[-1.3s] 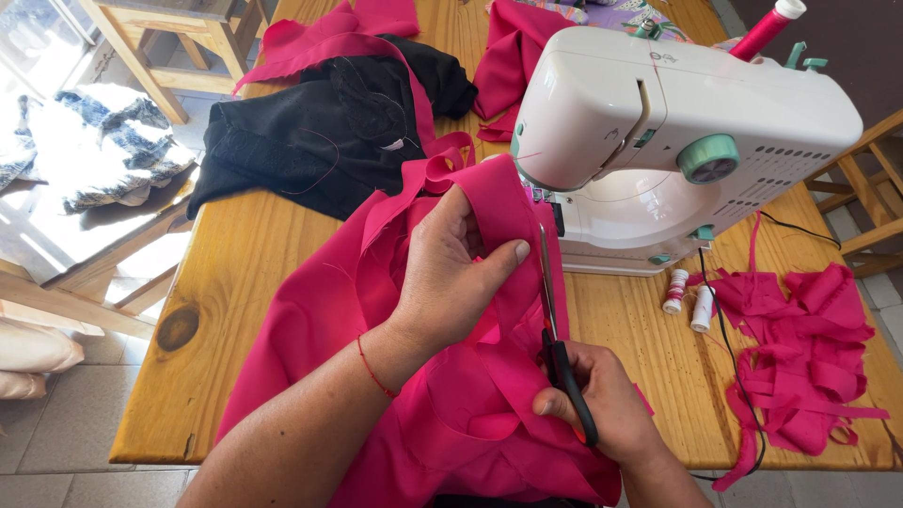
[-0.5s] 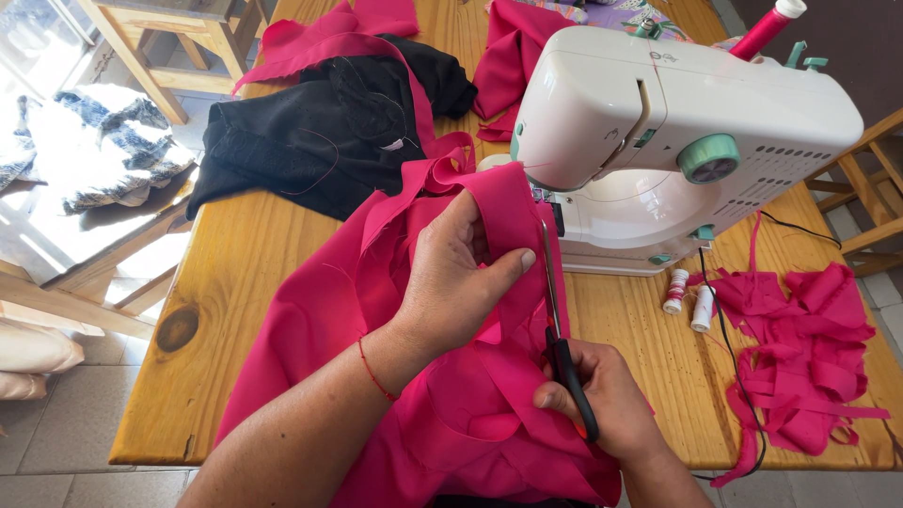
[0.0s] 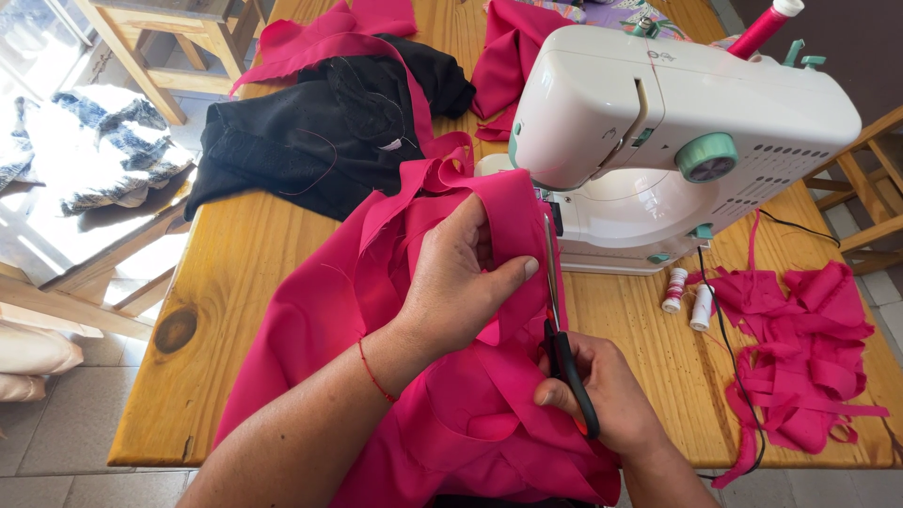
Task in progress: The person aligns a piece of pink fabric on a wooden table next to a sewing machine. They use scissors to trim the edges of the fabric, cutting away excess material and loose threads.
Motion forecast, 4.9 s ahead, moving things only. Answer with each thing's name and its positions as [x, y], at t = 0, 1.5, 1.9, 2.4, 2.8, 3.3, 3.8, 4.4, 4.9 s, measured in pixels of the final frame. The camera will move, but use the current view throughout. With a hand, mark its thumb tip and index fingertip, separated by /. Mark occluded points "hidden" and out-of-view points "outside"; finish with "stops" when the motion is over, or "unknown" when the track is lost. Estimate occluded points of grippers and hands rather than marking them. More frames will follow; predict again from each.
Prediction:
left hand: [533, 262]/[524, 223] [527, 249]/[520, 196] [525, 248]/[520, 199] [533, 260]/[529, 215] [536, 262]/[533, 215] [536, 239]/[523, 187] [529, 243]/[522, 209] stops
right hand: [536, 391]/[546, 377] [536, 396]/[560, 384] [529, 393]/[564, 387] [543, 396]/[548, 378] [533, 390]/[549, 380] [521, 390]/[565, 390] [537, 405]/[550, 390] [533, 397]/[538, 384] [526, 391]/[552, 389]

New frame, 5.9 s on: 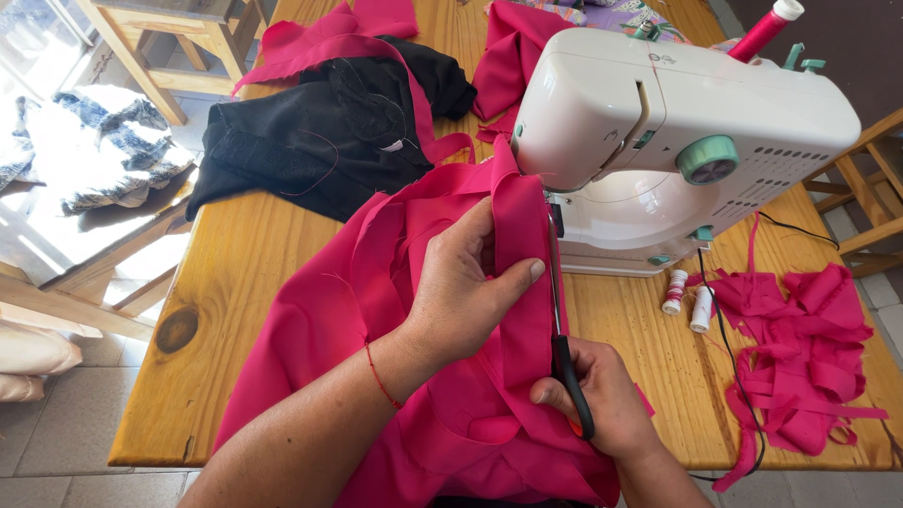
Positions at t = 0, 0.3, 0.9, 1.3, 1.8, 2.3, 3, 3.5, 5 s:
black-handled scissors: [560, 337] [551, 347] [553, 348] [557, 345] [562, 338] [562, 340] [538, 369] [552, 347] [571, 340]
large pink fabric piece with strip edging: [457, 377] [452, 368] [451, 365] [451, 365] [451, 369] [451, 369] [442, 366] [441, 365] [457, 375]
left hand: [537, 264]/[539, 217] [502, 213]/[497, 173] [521, 225]/[501, 236] [531, 249]/[515, 261] [536, 262]/[489, 275] [540, 249]/[535, 246] [454, 201]/[479, 182] [458, 167]/[476, 220] [538, 246]/[541, 229]
right hand: [531, 389]/[566, 388] [522, 399]/[559, 396] [526, 401]/[556, 397] [538, 406]/[560, 393] [542, 398]/[542, 381] [536, 397]/[546, 384] [514, 431]/[563, 411] [529, 403]/[562, 394] [558, 403]/[546, 380]

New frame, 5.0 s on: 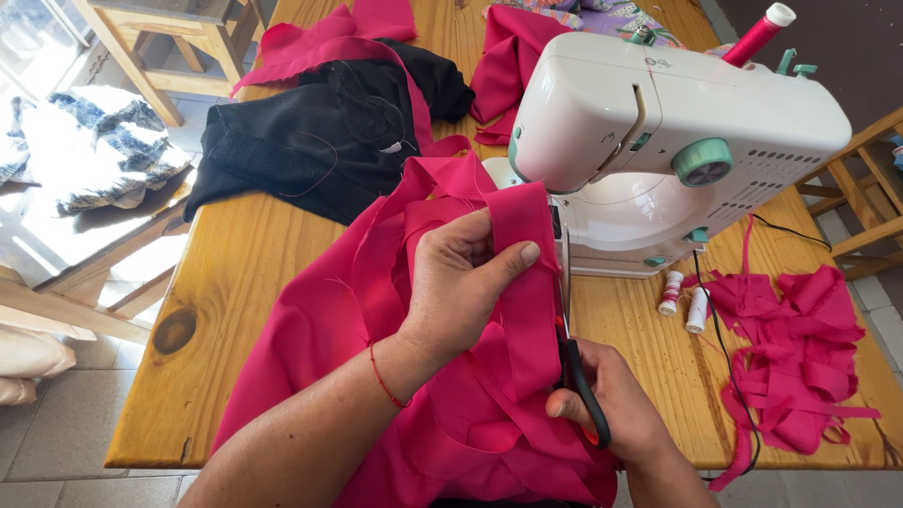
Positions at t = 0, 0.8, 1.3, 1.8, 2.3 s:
left hand: [536, 247]/[538, 230] [540, 252]/[539, 228] [541, 253]/[539, 240] [543, 253]/[541, 224] [523, 238]/[519, 206]
right hand: [555, 403]/[544, 380] [537, 393]/[547, 377] [537, 391]/[546, 379] [532, 387]/[553, 386] [529, 398]/[561, 398]

